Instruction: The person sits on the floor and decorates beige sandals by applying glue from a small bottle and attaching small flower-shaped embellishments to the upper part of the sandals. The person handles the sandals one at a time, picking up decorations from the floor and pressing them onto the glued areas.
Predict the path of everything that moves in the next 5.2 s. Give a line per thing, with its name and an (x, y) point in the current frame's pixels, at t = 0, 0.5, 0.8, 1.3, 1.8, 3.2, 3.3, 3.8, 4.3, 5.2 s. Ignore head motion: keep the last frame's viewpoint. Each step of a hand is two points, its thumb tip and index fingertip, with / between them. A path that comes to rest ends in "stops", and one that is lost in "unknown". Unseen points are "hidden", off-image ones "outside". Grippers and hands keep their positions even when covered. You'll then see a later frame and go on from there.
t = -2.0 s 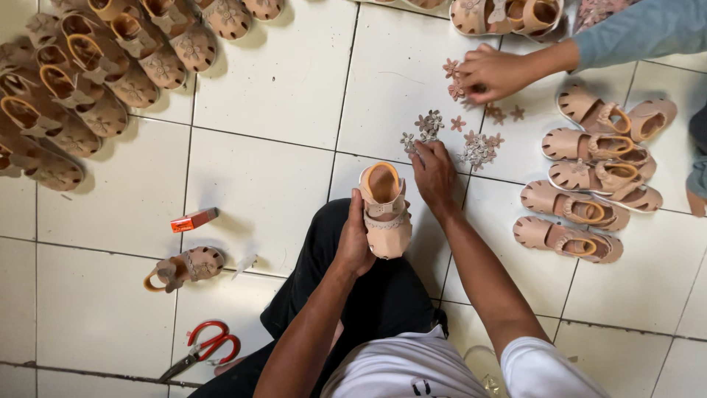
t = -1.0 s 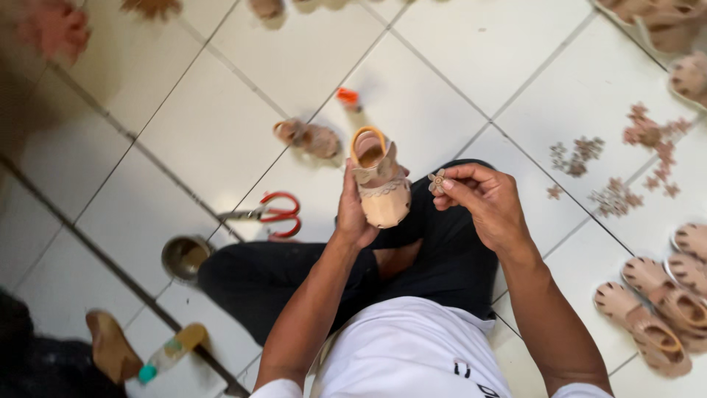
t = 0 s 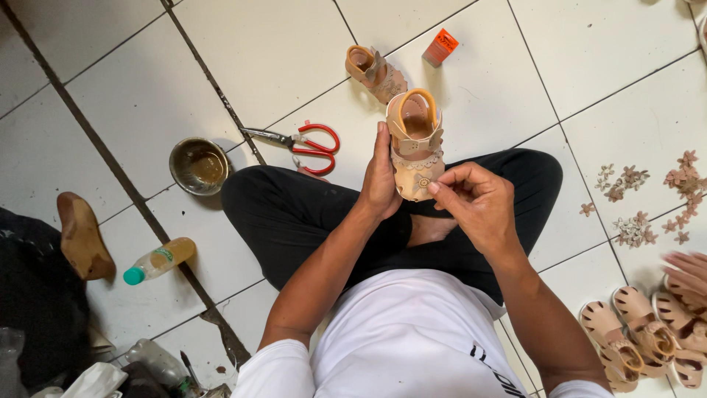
beige sandal with flower decoration: (415, 146) (417, 144) (422, 150) (443, 183) (456, 193) (440, 161) (427, 150) (408, 150) (336, 122) (304, 150)
beige sandal with flower decoration: (376, 74) (376, 74) (376, 74) (376, 74) (376, 74) (376, 74) (376, 74) (376, 74) (376, 74) (395, 114)
small flower embellishment: (425, 184) (430, 179) (424, 181) (430, 202) (436, 225) (431, 191) (425, 180) (412, 181) (340, 150) (287, 173)
left hand: (379, 126)/(424, 125) (378, 128)/(417, 122) (390, 126)/(436, 136) (422, 148)/(446, 161) (435, 152)/(463, 171) (408, 133)/(443, 142) (397, 126)/(439, 137) (378, 133)/(419, 139) (314, 120)/(348, 115) (288, 126)/(318, 111)
right hand: (432, 186)/(437, 184) (432, 179)/(439, 180) (449, 180)/(454, 162) (429, 218)/(427, 215) (445, 237)/(435, 217) (441, 212)/(451, 174) (440, 208)/(453, 168) (439, 197)/(437, 179) (420, 78)/(433, 58) (412, 121)/(380, 69)

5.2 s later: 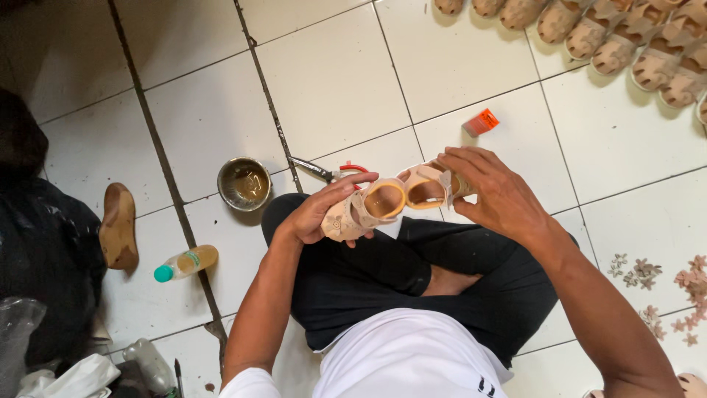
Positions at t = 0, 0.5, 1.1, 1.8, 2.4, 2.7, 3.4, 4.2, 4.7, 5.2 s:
beige sandal with flower decoration: (362, 211) (367, 249) (372, 255) (411, 67) outside outside stops
beige sandal with flower decoration: (435, 186) (425, 237) (432, 253) (416, 133) outside outside stops
small flower embellishment: (337, 224) (342, 259) (358, 256) hidden hidden hidden hidden hidden hidden hidden
red-handled scissors: (330, 177) (330, 177) (330, 177) (330, 177) (330, 177) (330, 177) (333, 164) (305, 153) stops
small orange box: (481, 124) (481, 124) (481, 124) (481, 124) (481, 124) (481, 124) (481, 124) (514, 142) (602, 190) (578, 188)
small white glue bottle: (441, 184) (441, 184) (441, 184) (441, 184) (441, 184) (441, 184) (441, 184) (420, 181) (419, 183) (409, 188)
left hand: (350, 186)/(374, 176) (375, 232)/(403, 224) (387, 218)/(415, 239) (362, 142)/(352, 94) (363, 117)/(355, 63) (363, 124)/(356, 72) (357, 194)/(354, 159) (436, 168)/(442, 153) (443, 174)/(448, 163) (444, 206)/(442, 191)
right hand: (459, 202)/(440, 156) (448, 271)/(433, 223) (432, 289)/(431, 275) (414, 87)/(429, 78) outside (397, 21)/(399, 17) (386, 201)/(387, 191) (522, 132)/(540, 120) (609, 179)/(626, 179) (513, 310)/(529, 302)

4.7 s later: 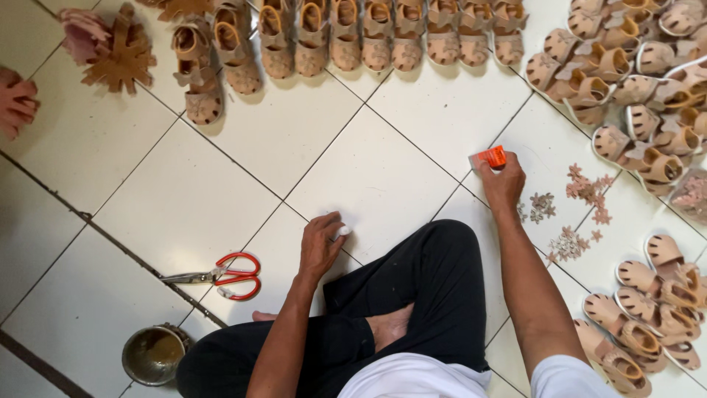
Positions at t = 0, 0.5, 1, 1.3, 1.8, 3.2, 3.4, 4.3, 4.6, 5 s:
small orange box: (488, 159) (472, 176) stops
small white glue bottle: (341, 232) (336, 253) (414, 256) (452, 244) (542, 225) (458, 306) (450, 290) (483, 268) stops
plain beige sandal: (597, 345) (597, 345) (597, 345) (597, 345) (597, 345) (597, 345) (597, 345) (597, 345) (597, 345) (568, 371)
plain beige sandal: (631, 378) (631, 378) (631, 378) (631, 378) (631, 378) (631, 378) (631, 378) (631, 378) (631, 378) outside
left hand: (344, 237)/(343, 225) (357, 278)/(349, 262) (483, 309)/(479, 296) (513, 279)/(510, 265) (602, 245)/(602, 232) (465, 331)/(469, 318) (455, 307)/(461, 296) (394, 272)/(422, 240) (401, 274)/(424, 240) (400, 272)/(423, 241)
right hand: (483, 159)/(496, 152) (481, 316)/(490, 300) (501, 360)/(519, 342) (507, 351)/(521, 327) (494, 321)/(509, 301) (465, 349)/(487, 333) (453, 312)/(467, 301) (485, 281)/(506, 279) (579, 364)/(599, 382) (582, 368)/(590, 382)

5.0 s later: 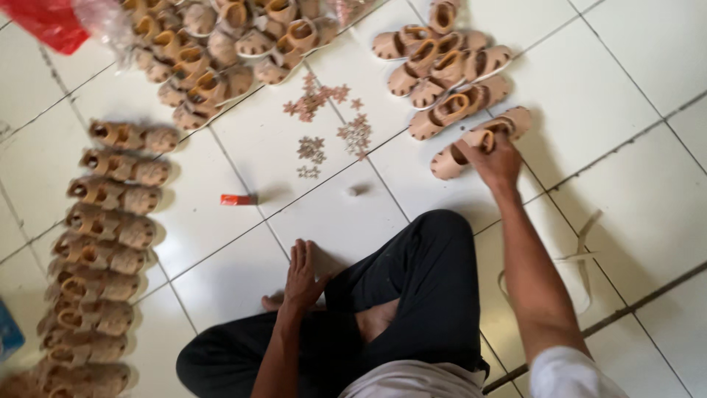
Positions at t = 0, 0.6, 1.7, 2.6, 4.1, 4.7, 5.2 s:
plain beige sandal: (461, 156) (309, 349) (284, 300) (292, 301) (277, 295) (296, 294) (238, 324)
plain beige sandal: (509, 125) (359, 311) (303, 219) stops
left hand: (330, 273)/(307, 241) (287, 323)/(325, 308) (234, 304)/(256, 282) (258, 290)/(272, 275) (240, 297)/(235, 278) (253, 298)/(260, 276) (179, 326)/(224, 299)
right hand: (459, 142)/(483, 133) (353, 327)/(317, 317) (269, 315)/(271, 300) (279, 323)/(274, 317) (269, 313)/(258, 310) (276, 304)/(285, 301) (311, 262)/(311, 231)

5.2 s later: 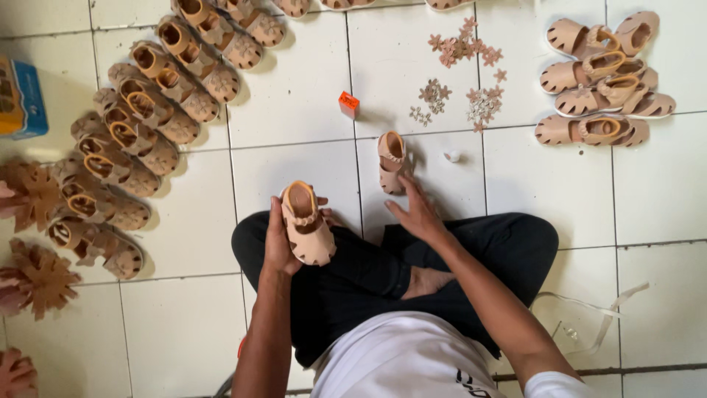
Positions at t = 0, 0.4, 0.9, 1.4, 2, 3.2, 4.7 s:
small orange box: (349, 105) (349, 105) (349, 105) (340, 89) (397, 78) (568, 189) (568, 189)
plain beige sandal: (307, 223) (312, 209) (312, 198) (311, 197) (310, 200) (311, 219) (382, 218)
plain beige sandal: (392, 161) (392, 161) (392, 161) (392, 161) (392, 161) (384, 163) (375, 144)
left hand: (272, 198)/(317, 194) (286, 174)/(327, 173) (291, 162)/(329, 163) (285, 163)/(326, 162) (287, 166)/(326, 165) (286, 187)/(323, 185) (353, 191)/(372, 182)
right hand: (389, 202)/(402, 174) (419, 110)/(427, 71) (415, 79)/(420, 73) (341, 102)/(344, 71) (402, 89)/(412, 60) (373, 189)/(399, 162) (415, 220)/(420, 196)

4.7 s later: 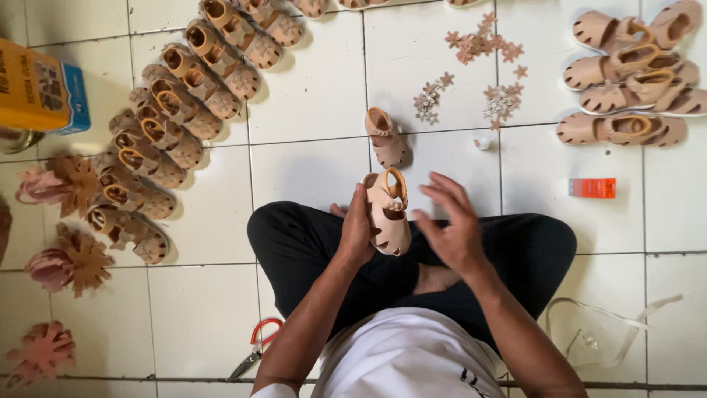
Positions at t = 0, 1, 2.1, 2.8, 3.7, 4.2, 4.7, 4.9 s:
small white glue bottle: (482, 144) (482, 144) (482, 144) (482, 144) (417, 209) (419, 226) (469, 229) (478, 236)
plain beige sandal: (388, 212) (362, 222) (376, 216) (367, 208) (402, 204) (390, 205) (386, 184) (390, 185)
left hand: (358, 185)/(379, 176) (336, 196)/(371, 197) (347, 190)/(391, 196) (339, 188)/(373, 187) (380, 183)/(413, 186) (364, 189)/(403, 189) (351, 176)/(400, 172) (357, 177)/(404, 173)
right hand: (418, 214)/(424, 190) (413, 213)/(443, 191) (464, 192)/(469, 193) (475, 160)/(495, 152) (417, 217)/(417, 208) (417, 240)/(420, 223) (469, 241)/(469, 225) (474, 244)/(480, 228)

